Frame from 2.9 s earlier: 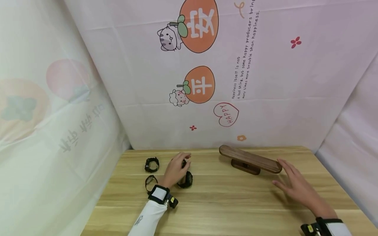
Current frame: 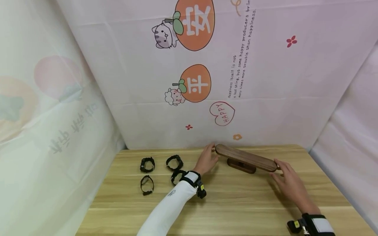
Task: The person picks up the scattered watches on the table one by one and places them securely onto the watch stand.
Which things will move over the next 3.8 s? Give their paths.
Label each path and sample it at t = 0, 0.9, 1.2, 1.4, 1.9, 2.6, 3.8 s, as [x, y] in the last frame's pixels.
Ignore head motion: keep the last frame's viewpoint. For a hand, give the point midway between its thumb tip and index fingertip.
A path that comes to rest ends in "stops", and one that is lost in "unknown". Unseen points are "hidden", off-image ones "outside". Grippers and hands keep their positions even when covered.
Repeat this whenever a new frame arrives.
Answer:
wooden watch stand: [245, 159] [244, 160] [244, 160] [243, 160] [239, 161] [232, 162] [226, 163]
left hand: [220, 150] [223, 151] [223, 152] [223, 153] [218, 157] [212, 160] [206, 162]
right hand: [277, 167] [275, 166] [275, 165] [274, 165] [269, 164] [263, 163] [255, 162]

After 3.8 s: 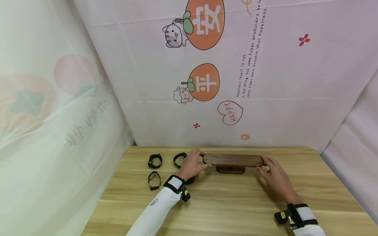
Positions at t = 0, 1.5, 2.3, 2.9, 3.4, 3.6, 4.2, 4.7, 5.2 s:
left hand: [212, 160] [206, 161] [199, 170] [197, 176] stops
right hand: [263, 162] [256, 162] stops

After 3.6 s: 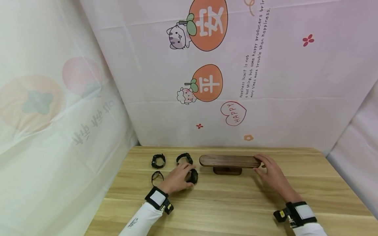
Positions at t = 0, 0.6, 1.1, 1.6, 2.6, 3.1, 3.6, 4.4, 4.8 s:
black watch with gray digital face: [192, 176] [192, 176] [192, 176] [192, 174] [189, 170] [189, 168] [189, 166] [190, 162] [191, 161]
left hand: [199, 176] [199, 176] [199, 175] [198, 174] [195, 168] [194, 167] [194, 166] [197, 162] [198, 161]

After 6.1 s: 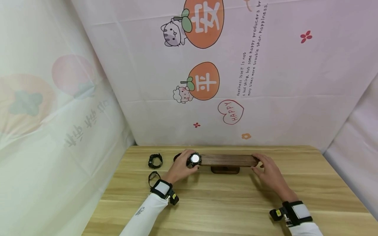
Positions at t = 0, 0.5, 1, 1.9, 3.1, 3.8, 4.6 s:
black watch with gray digital face: [194, 159] [196, 159] [199, 159] [204, 159] [210, 159] [213, 159] [217, 159]
left hand: [202, 159] [203, 159] [205, 159] [210, 159] [217, 159] [220, 158] [224, 159]

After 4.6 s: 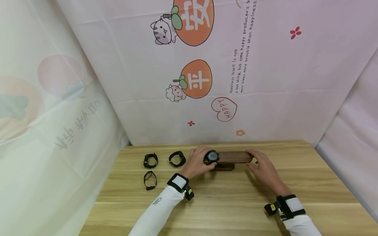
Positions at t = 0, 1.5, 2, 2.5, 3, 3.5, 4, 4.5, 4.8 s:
left hand: [218, 156] [211, 155] [200, 154] [189, 154] [186, 156] stops

